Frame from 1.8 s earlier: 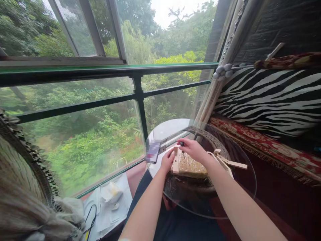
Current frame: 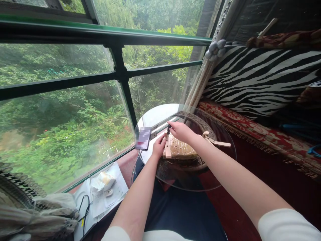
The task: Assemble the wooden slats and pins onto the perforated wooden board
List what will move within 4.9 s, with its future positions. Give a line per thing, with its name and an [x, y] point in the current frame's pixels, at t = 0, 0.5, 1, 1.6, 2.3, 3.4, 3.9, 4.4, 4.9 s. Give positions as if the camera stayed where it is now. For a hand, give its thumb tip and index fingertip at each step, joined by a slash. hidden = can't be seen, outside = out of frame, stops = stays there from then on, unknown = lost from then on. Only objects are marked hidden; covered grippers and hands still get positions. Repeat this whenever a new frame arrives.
black-handled screwdriver: [169, 128] [169, 129] [168, 129] [169, 129] [168, 128] [170, 129] [171, 128] [187, 124] hidden
right hand: [171, 129]/[166, 122] [167, 133]/[169, 132] [166, 131]/[166, 130] [166, 130]/[167, 130] [167, 129]/[167, 127] [168, 128]/[170, 129] [168, 130]/[167, 125] [188, 124]/[185, 123] [200, 142]/[197, 139]

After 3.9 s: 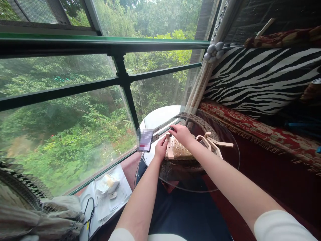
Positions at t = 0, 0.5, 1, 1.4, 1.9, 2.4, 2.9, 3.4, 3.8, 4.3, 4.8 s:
black-handled screwdriver: [172, 129] [188, 125] hidden hidden hidden hidden [185, 143] [175, 143] stops
right hand: [169, 131]/[168, 127] [189, 125]/[185, 124] [201, 143]/[199, 140] [205, 152]/[204, 149] [204, 149]/[203, 148] [202, 149]/[202, 149] [182, 142]/[181, 144] [171, 145]/[171, 144] [173, 142]/[173, 144] [176, 148]/[172, 145] [174, 144]/[173, 142]

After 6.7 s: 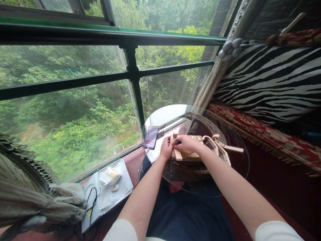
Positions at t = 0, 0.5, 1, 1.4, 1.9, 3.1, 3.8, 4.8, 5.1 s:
black-handled screwdriver: [178, 143] [180, 142] [180, 141] [181, 139] [190, 138] [185, 140] [179, 138] stops
right hand: [176, 146]/[173, 146] [175, 148]/[178, 148] [174, 146]/[177, 147] [177, 141]/[177, 141] [186, 139]/[185, 135] [183, 140]/[183, 133] [179, 140]/[175, 133] [180, 138]/[175, 129] [177, 138]/[175, 129]

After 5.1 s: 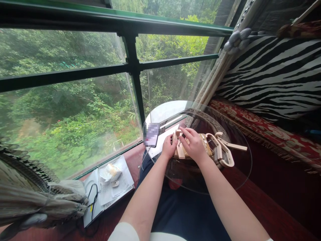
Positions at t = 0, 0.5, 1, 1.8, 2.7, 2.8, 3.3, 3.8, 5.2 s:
black-handled screwdriver: [182, 137] [181, 139] [182, 138] [184, 140] [183, 137] [184, 136] [183, 133] [199, 144] [196, 147]
right hand: [182, 137]/[179, 128] [182, 138]/[176, 129] [182, 136]/[178, 128] [184, 135]/[180, 129] [180, 134]/[178, 127] [181, 134]/[178, 126] [181, 131]/[181, 130] [207, 138]/[206, 138] [201, 141]/[200, 142]

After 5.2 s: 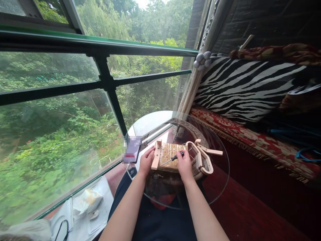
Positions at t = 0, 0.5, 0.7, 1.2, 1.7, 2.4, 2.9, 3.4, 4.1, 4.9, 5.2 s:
black-handled screwdriver: [174, 158] [184, 145] [186, 147] [187, 150] [193, 151] [189, 154] [170, 159] [170, 155] [171, 158] [171, 162] [194, 146]
hooked wooden slat with holes: [197, 153] [197, 153] [197, 153] [197, 153] [196, 150] [184, 153] [165, 156] stops
right hand: [178, 151]/[178, 152] [188, 143]/[187, 144] [185, 147]/[187, 145] [187, 151]/[185, 149] [193, 155]/[192, 153] [183, 152]/[184, 157] [164, 156]/[166, 165] [163, 155]/[168, 165] [166, 158]/[167, 164] [172, 156]/[171, 164] [192, 150]/[192, 151]

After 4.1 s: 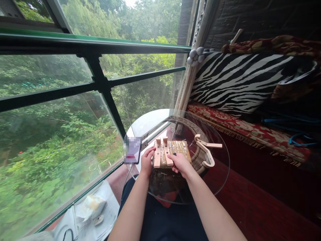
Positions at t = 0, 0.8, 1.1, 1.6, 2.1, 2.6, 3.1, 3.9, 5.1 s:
black-handled screwdriver: [174, 155] [174, 158] [194, 141] [191, 142] [190, 143] [193, 140] [179, 146] [183, 143] [171, 145]
left hand: [153, 150]/[155, 148] [153, 150]/[155, 148] [153, 150]/[155, 148] [153, 150]/[155, 148] [153, 150]/[155, 148] [154, 150]/[155, 148] [154, 150]/[155, 148] [164, 149]/[161, 144] [166, 151]/[166, 143]
right hand: [168, 155]/[170, 161] [174, 153]/[173, 161] [192, 146]/[192, 147] [192, 145]/[192, 145] [192, 145]/[191, 145] [190, 142]/[190, 144] [178, 147]/[179, 149] [179, 146]/[179, 147] [168, 145]/[169, 148]

